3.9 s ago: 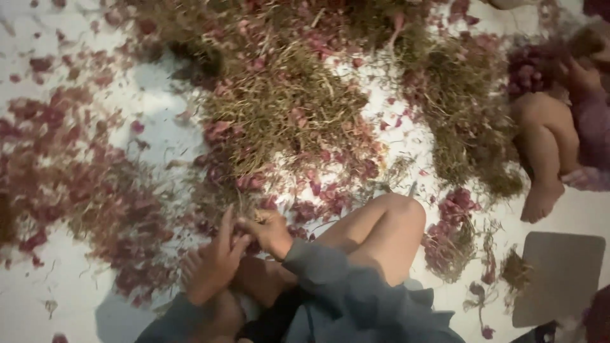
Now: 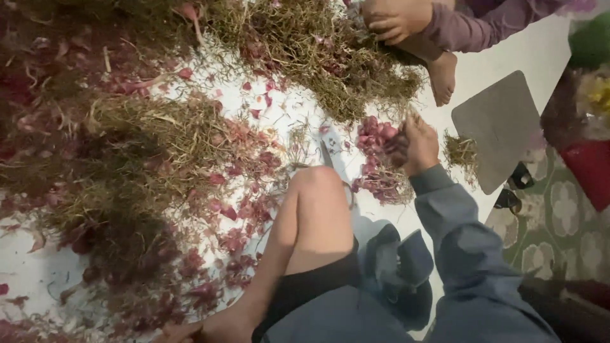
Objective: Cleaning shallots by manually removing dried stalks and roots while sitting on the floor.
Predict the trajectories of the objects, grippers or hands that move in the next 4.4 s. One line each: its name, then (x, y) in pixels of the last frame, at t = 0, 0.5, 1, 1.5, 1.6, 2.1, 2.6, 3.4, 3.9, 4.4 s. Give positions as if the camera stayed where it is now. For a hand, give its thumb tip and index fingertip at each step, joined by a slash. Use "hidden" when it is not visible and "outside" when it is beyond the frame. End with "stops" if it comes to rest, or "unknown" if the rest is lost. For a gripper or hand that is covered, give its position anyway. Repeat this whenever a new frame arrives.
bunch of trimmed red shallots: (397, 148) (381, 163) (311, 190) stops
small handful of stemmed shallots: hidden hidden hidden hidden hidden (77, 304) (108, 284) (116, 322) (100, 333) (114, 341)
right hand: (410, 116)/(405, 126) (391, 160)/(392, 161) (403, 194)/(417, 189) (361, 141)/(362, 143) (317, 151)/(315, 137) (131, 301)/(112, 293) (127, 300)/(128, 268) (138, 324)/(131, 314) (139, 317)/(135, 299) (143, 326)/(142, 307)

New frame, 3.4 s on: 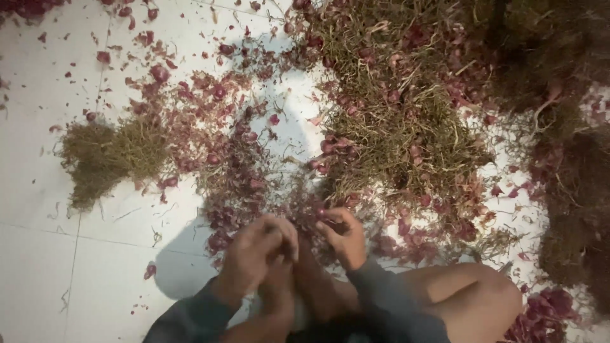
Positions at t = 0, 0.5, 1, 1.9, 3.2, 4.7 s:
small handful of stemmed shallots: (321, 213) (330, 215) (311, 221) (272, 247) (269, 229) (305, 241)
left hand: (286, 242)/(288, 251) (311, 204)/(316, 212) (321, 232)/(313, 217) (293, 256)/(292, 256) (289, 226)/(285, 224) (317, 252)/(308, 241)
right hand: (319, 226)/(322, 216) (328, 225)/(335, 214) (318, 231)/(324, 219) (421, 175)/(421, 178) (340, 180)/(352, 177) (332, 218)/(330, 226)

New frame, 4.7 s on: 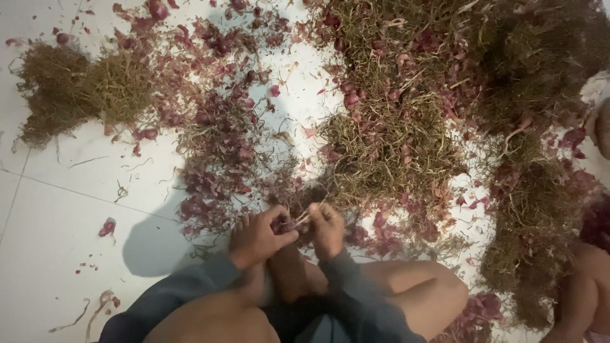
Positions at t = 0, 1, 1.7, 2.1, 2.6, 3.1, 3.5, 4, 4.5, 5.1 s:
small handful of stemmed shallots: (285, 225) (280, 232) (276, 230) (269, 217) (297, 234) (261, 204) (257, 206) (285, 238) (273, 236) (171, 183)
left hand: (295, 237)/(286, 225) (288, 243)/(293, 218) (274, 214)/(281, 208) (277, 213)/(279, 206) (296, 223)/(306, 211) (276, 207)/(272, 194) (268, 204)/(271, 197) (288, 231)/(288, 228) (287, 233)/(283, 233) (192, 174)/(192, 178)
right hand: (313, 206)/(309, 214) (280, 256)/(292, 198) (296, 231)/(291, 233) (311, 226)/(307, 224) (309, 242)/(306, 241) (349, 237)/(344, 227) (368, 234)/(365, 225) (295, 245)/(291, 237) (280, 257)/(280, 237) (355, 224)/(357, 210)

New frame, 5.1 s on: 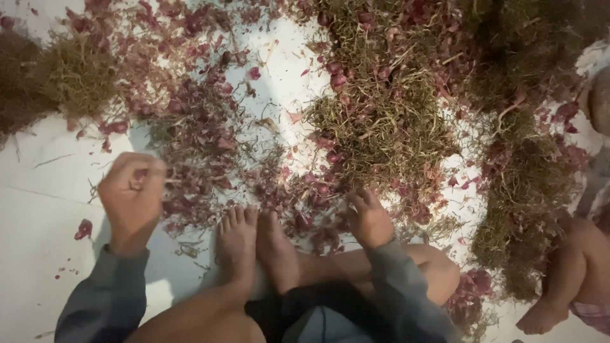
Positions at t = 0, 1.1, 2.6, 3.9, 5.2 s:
small handful of stemmed shallots: (141, 178) (244, 205) (245, 214) (228, 205) (268, 213)
tangled clump of dried shallot stalks: (334, 120) (345, 143) (337, 164) (328, 146) (306, 168)
left hand: (164, 167)/(164, 172) (264, 200)/(264, 200) (265, 213)/(263, 206) (246, 209)/(250, 204) (281, 220)/(285, 207)
right hand: (342, 208)/(344, 194) (367, 162)/(382, 149) (307, 198)/(306, 199) (351, 143)/(356, 129) (277, 216)/(275, 208)

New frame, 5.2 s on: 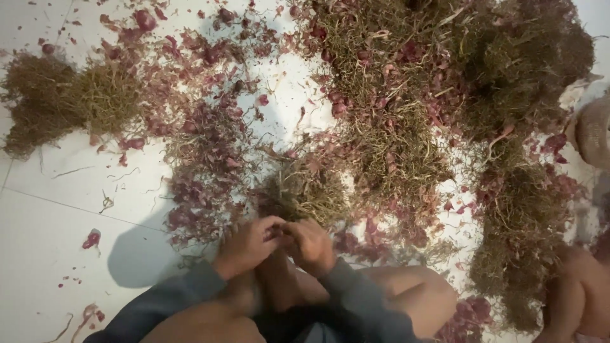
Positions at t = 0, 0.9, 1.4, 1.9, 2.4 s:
small handful of stemmed shallots: (274, 232) (216, 203) (200, 201) (228, 211) (240, 220)
tangled clump of dried shallot stalks: (311, 191) (324, 181) (352, 167) (357, 158) (357, 158)
small red shallot: hidden hidden hidden (325, 160) (334, 177)
left hand: (285, 240)/(289, 227) (239, 196)/(238, 194) (224, 194)/(224, 196) (246, 206)/(246, 204) (257, 219)/(261, 214)
right hand: (282, 235)/(280, 227) (324, 224)/(326, 213) (348, 187)/(364, 168) (319, 179)/(323, 168) (324, 181)/(334, 172)

